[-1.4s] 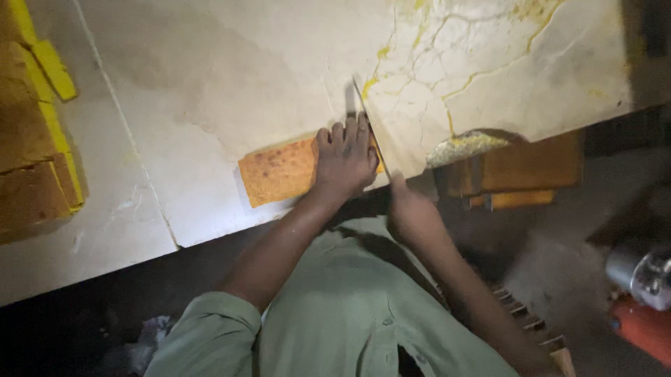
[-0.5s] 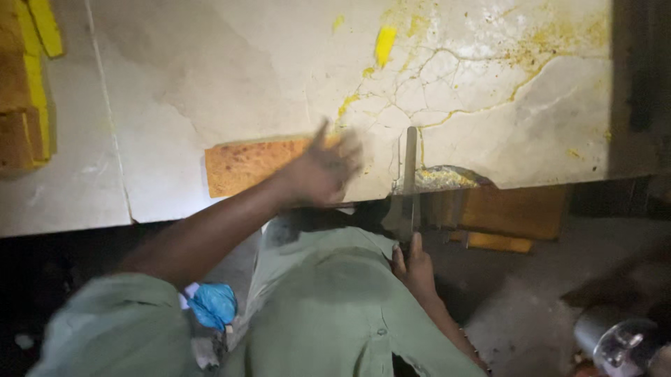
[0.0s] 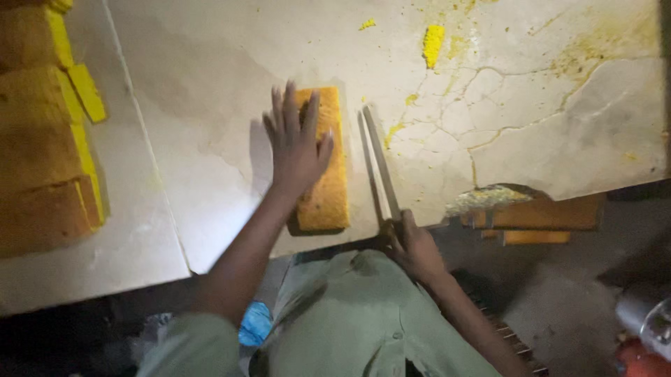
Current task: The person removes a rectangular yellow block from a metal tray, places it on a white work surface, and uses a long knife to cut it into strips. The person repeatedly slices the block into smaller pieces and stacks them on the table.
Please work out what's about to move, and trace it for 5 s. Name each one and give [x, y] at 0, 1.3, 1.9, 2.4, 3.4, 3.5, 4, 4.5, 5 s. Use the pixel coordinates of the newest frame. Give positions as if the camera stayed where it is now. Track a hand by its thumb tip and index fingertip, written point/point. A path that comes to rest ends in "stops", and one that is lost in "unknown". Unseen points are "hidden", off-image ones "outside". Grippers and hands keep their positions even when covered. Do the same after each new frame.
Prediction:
long knife: [386, 176] [366, 188] [355, 187] [427, 139] [402, 176] [400, 164] [421, 238] [390, 157] [394, 186]
rectangular yellow block with orange-brown crust: [321, 159] [321, 151] [243, 43] [261, 87] [336, 211] [337, 210] [336, 213] [336, 209] [338, 207]
left hand: [329, 137]/[312, 98] [347, 212]/[347, 182] [289, 90]/[264, 45] [312, 98]/[287, 25] [395, 199]/[388, 168] [394, 195]/[385, 164] [399, 196]/[386, 165] [392, 196]/[381, 167] [393, 196]/[380, 167]
right hand: [390, 232]/[402, 217] [373, 252]/[383, 229] [417, 197]/[412, 177] [471, 179]/[470, 170] [420, 246]/[426, 223] [413, 231]/[420, 210] [429, 315]/[439, 278] [400, 240]/[412, 207] [405, 253]/[414, 226]

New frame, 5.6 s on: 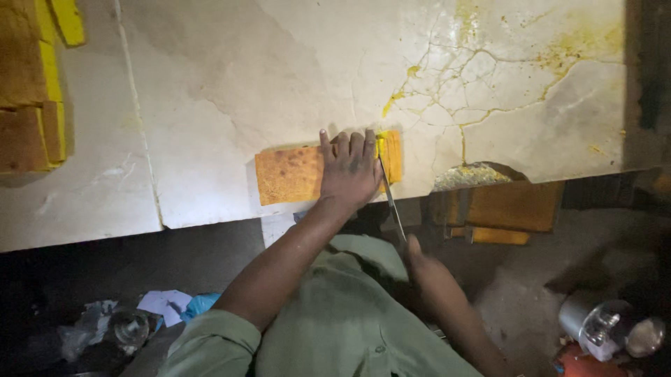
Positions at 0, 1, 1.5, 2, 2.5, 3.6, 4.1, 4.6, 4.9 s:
long knife: [393, 204] [374, 140] [375, 140] [385, 196] [368, 152] [362, 144] [370, 187] [363, 190] [354, 147]
left hand: [377, 166]/[367, 132] [373, 163]/[362, 127] [370, 160]/[360, 124] [368, 164]/[358, 129] [363, 161]/[353, 126] [357, 160]/[346, 125] [354, 163]/[341, 128] [349, 161]/[337, 124] [348, 161]/[335, 124]
right hand: [395, 274]/[405, 233] [383, 232]/[395, 197] [378, 217]/[392, 186] [391, 277]/[402, 237] [378, 235]/[387, 196] [370, 221]/[383, 189] [385, 237]/[386, 238] [364, 238]/[376, 226] [360, 226]/[374, 192]

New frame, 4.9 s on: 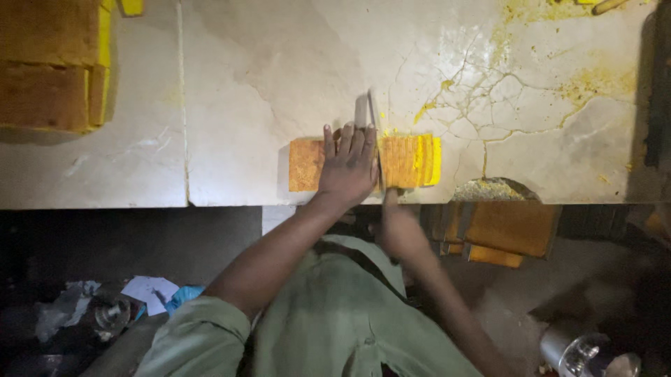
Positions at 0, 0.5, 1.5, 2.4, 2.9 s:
long knife: [379, 152] [379, 188] [365, 145] [366, 190] [368, 195]
left hand: [375, 164]/[368, 127] [372, 165]/[363, 129] [360, 160]/[354, 123] [357, 163]/[347, 127] [351, 160]/[343, 124]
right hand: [376, 228]/[392, 198] [377, 266]/[393, 230] [367, 221]/[375, 199] [374, 257]/[380, 236] [368, 267]/[383, 234]

